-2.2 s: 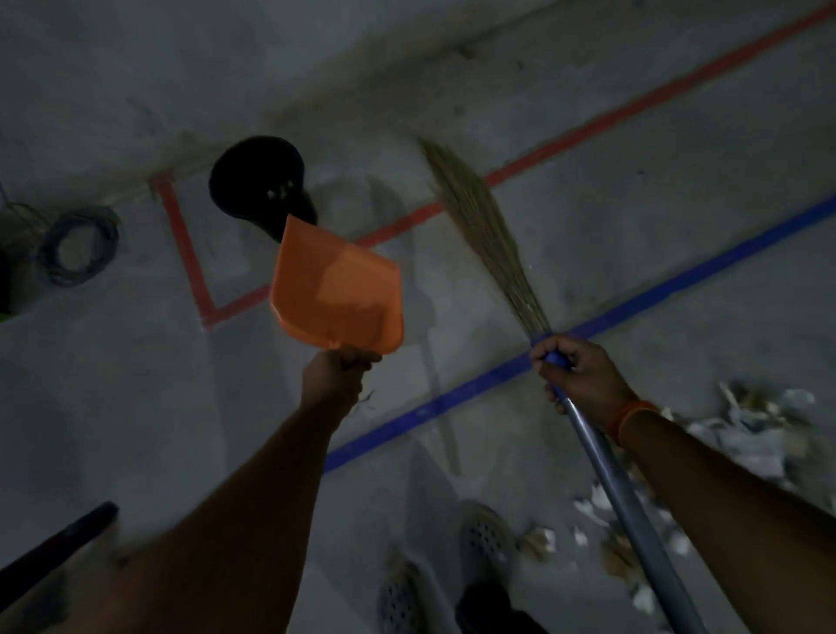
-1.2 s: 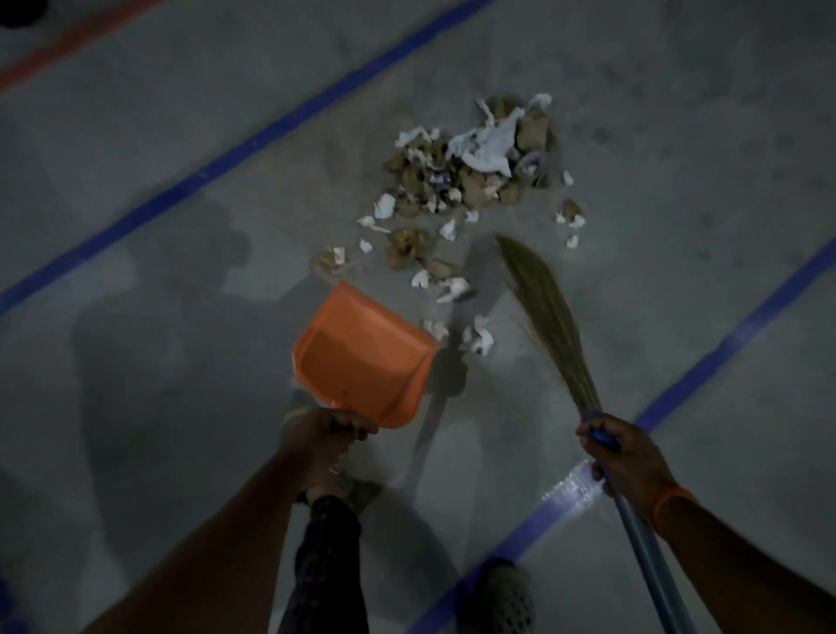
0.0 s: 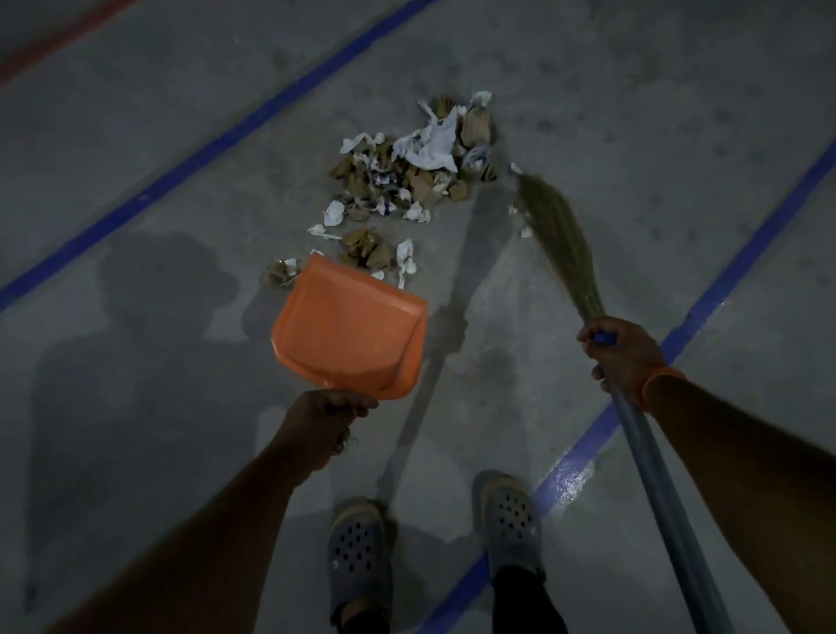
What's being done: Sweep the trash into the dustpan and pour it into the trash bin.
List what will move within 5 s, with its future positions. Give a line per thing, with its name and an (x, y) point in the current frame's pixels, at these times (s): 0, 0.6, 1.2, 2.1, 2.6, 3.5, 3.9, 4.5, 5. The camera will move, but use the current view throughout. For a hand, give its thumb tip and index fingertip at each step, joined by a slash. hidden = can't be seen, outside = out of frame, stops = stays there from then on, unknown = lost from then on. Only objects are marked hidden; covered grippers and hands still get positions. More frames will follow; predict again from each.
orange dustpan: (350, 329) (367, 342) (320, 377) (355, 370) (355, 379) (273, 376) (269, 340) (282, 362) (268, 400)
grass broom with blue handle: (597, 324) (561, 334) (541, 347) (509, 360) (529, 381) (451, 300) (427, 304) (444, 346) (495, 371)
bunch of crumpled white and brown paper scraps: (370, 251) (370, 251) (370, 251) (374, 305) (366, 355) (301, 345) (297, 320) (299, 366) (278, 361)
left hand: (348, 410)/(371, 408) (374, 418)/(392, 413) (311, 447)/(329, 445) (344, 414)/(355, 409) (351, 419)/(360, 413) (253, 421)/(268, 418) (248, 381)/(262, 380) (270, 400)/(283, 397) (256, 456)/(269, 454)
right hand: (589, 346)/(582, 344) (561, 356)/(557, 353) (545, 369)/(539, 369) (522, 376)/(515, 380) (543, 400)/(535, 404) (460, 313)/(453, 316) (442, 319)/(434, 323) (462, 359)/(456, 366) (511, 386)/(503, 392)

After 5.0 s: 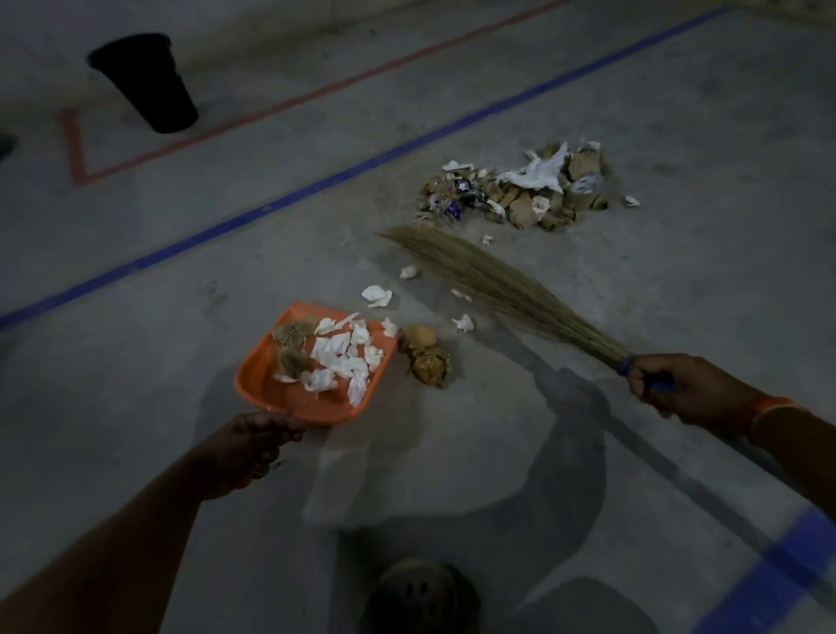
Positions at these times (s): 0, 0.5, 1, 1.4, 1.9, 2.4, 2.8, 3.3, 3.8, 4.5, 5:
orange dustpan: (317, 366) (346, 437) (357, 418) (357, 419) (338, 419) (270, 452) (273, 423) (297, 413) (292, 357) (121, 59) outside
grass broom with blue handle: (627, 366) (626, 413) (577, 419) (576, 438) (577, 405) (517, 378) (473, 382) (449, 410) (457, 369) (294, 11) outside
bunch of crumpled white and brown paper scraps: (340, 353) (356, 417) (373, 404) (368, 408) (351, 405) (280, 446) (283, 421) (301, 406) (304, 356) (181, 150) (108, 29)
left hand: (283, 434)/(299, 438) (301, 520)/(310, 519) (309, 492)/(327, 495) (313, 488)/(331, 490) (295, 499)/(315, 496) (225, 547)/(242, 540) (225, 504)/(243, 501) (270, 470)/(288, 463) (279, 423)/(295, 413) (121, 138)/(146, 134) outside
right hand: (654, 392)/(643, 397) (650, 438)/(638, 443) (603, 444)/(592, 446) (607, 466)/(593, 469) (607, 430)/(599, 437) (544, 401)/(532, 406) (494, 402)/(483, 403) (478, 432)/(466, 438) (482, 392)/(472, 396) (317, 34)/(297, 26) outside

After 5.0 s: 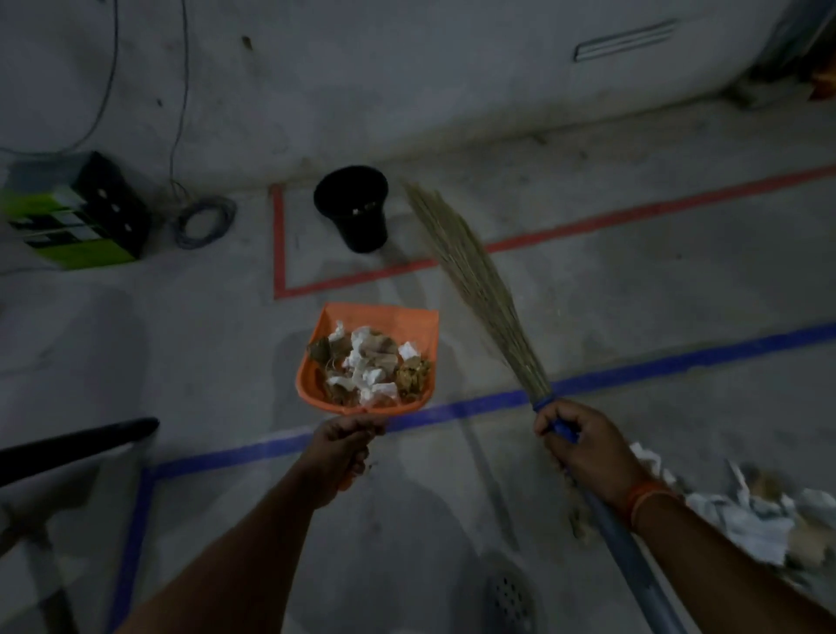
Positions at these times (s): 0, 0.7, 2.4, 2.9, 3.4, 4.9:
orange dustpan: (370, 358) (319, 157) hidden (327, 116) (432, 279) (566, 587)
grass broom with blue handle: (545, 403) (444, 166) (461, 189) (471, 190) (550, 321) outside
bunch of crumpled white and brown paper scraps: (368, 366) (323, 195) (362, 203) stops
left hand: (368, 433)/(386, 428) (325, 196)/(336, 194) unknown
right hand: (550, 439)/(544, 434) (447, 186)/(440, 180) (460, 204)/(456, 199) (469, 208)/(465, 201) (549, 345)/(542, 338) outside

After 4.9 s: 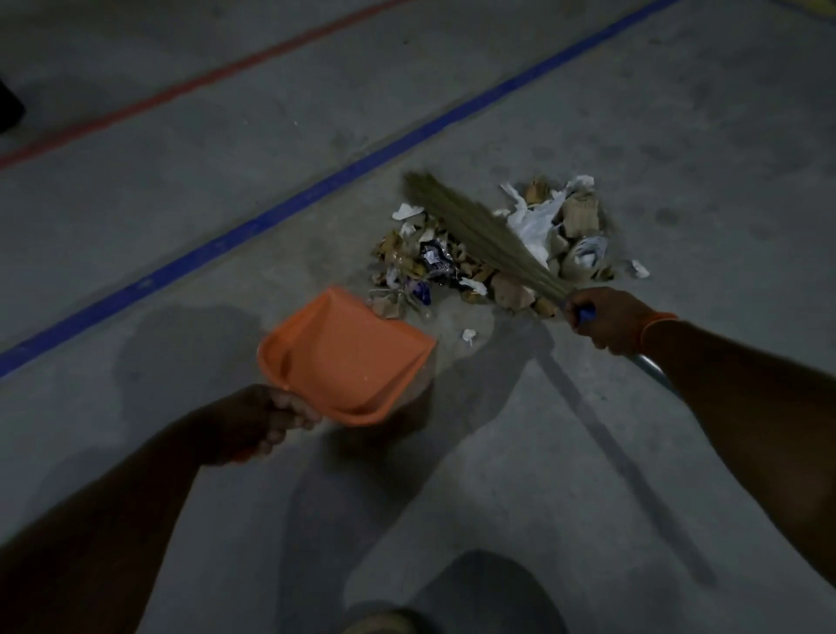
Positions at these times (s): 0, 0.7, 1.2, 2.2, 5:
orange dustpan: (345, 357) (361, 357) (332, 321) outside outside
grass broom with blue handle: (571, 303) (540, 404) (555, 374) outside outside
bunch of dark wrappers and brown scraps: (421, 261) (357, 356) (332, 327) outside outside
left hand: (301, 428)/(312, 427) (338, 411)/(351, 408) (307, 396)/(322, 396) outside outside
right hand: (581, 326)/(575, 327) (565, 429)/(560, 435) (584, 412)/(582, 416) outside outside

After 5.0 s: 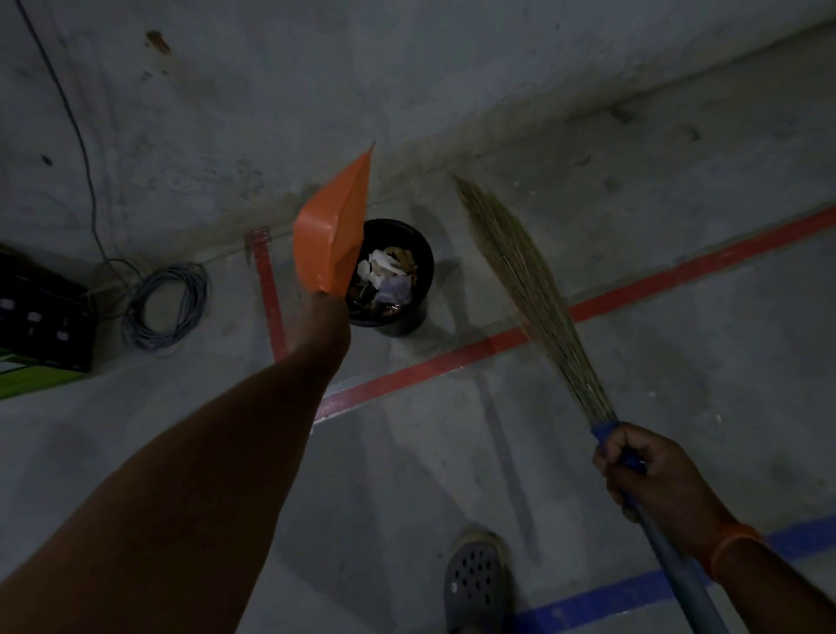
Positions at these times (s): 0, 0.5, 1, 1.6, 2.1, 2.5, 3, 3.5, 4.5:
orange dustpan: (332, 231) (337, 280) outside outside outside outside outside outside outside
grass broom with blue handle: (605, 427) (676, 512) outside outside outside outside outside outside outside
left hand: (330, 311)/(337, 319) (343, 402)/(362, 398) outside outside outside outside outside outside outside
right hand: (608, 468)/(618, 468) (679, 553)/(697, 565) outside outside outside unknown

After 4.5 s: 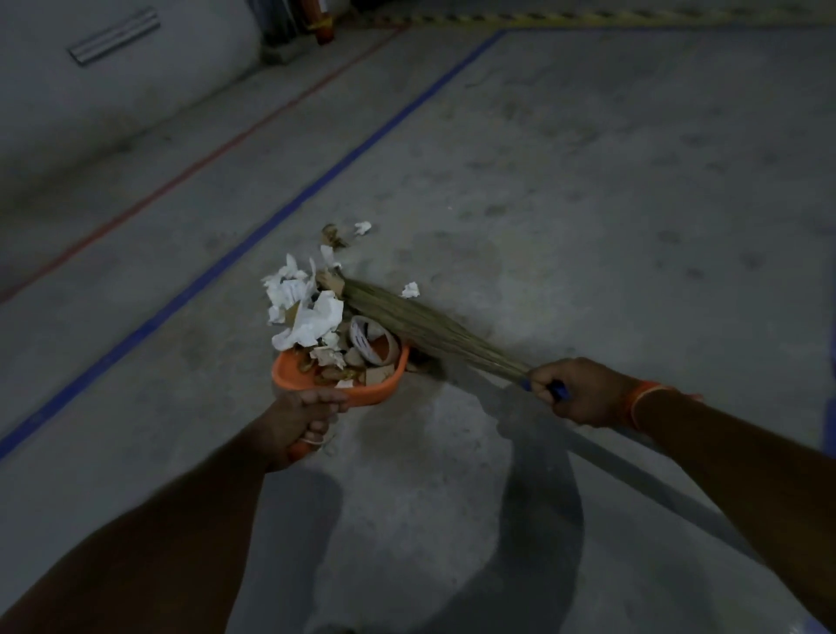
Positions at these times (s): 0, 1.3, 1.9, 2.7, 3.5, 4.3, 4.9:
orange dustpan: (340, 366) (191, 283) outside outside outside outside outside
grass broom with blue handle: (530, 379) (445, 280) outside outside outside outside outside
pile of paper and cardboard trash: (334, 332) (253, 307) outside outside outside outside outside
left hand: (335, 412)/(347, 401) (174, 381)/(192, 381) outside outside outside outside outside
right hand: (565, 404)/(555, 402) (465, 327)/(470, 312) outside outside outside outside outside

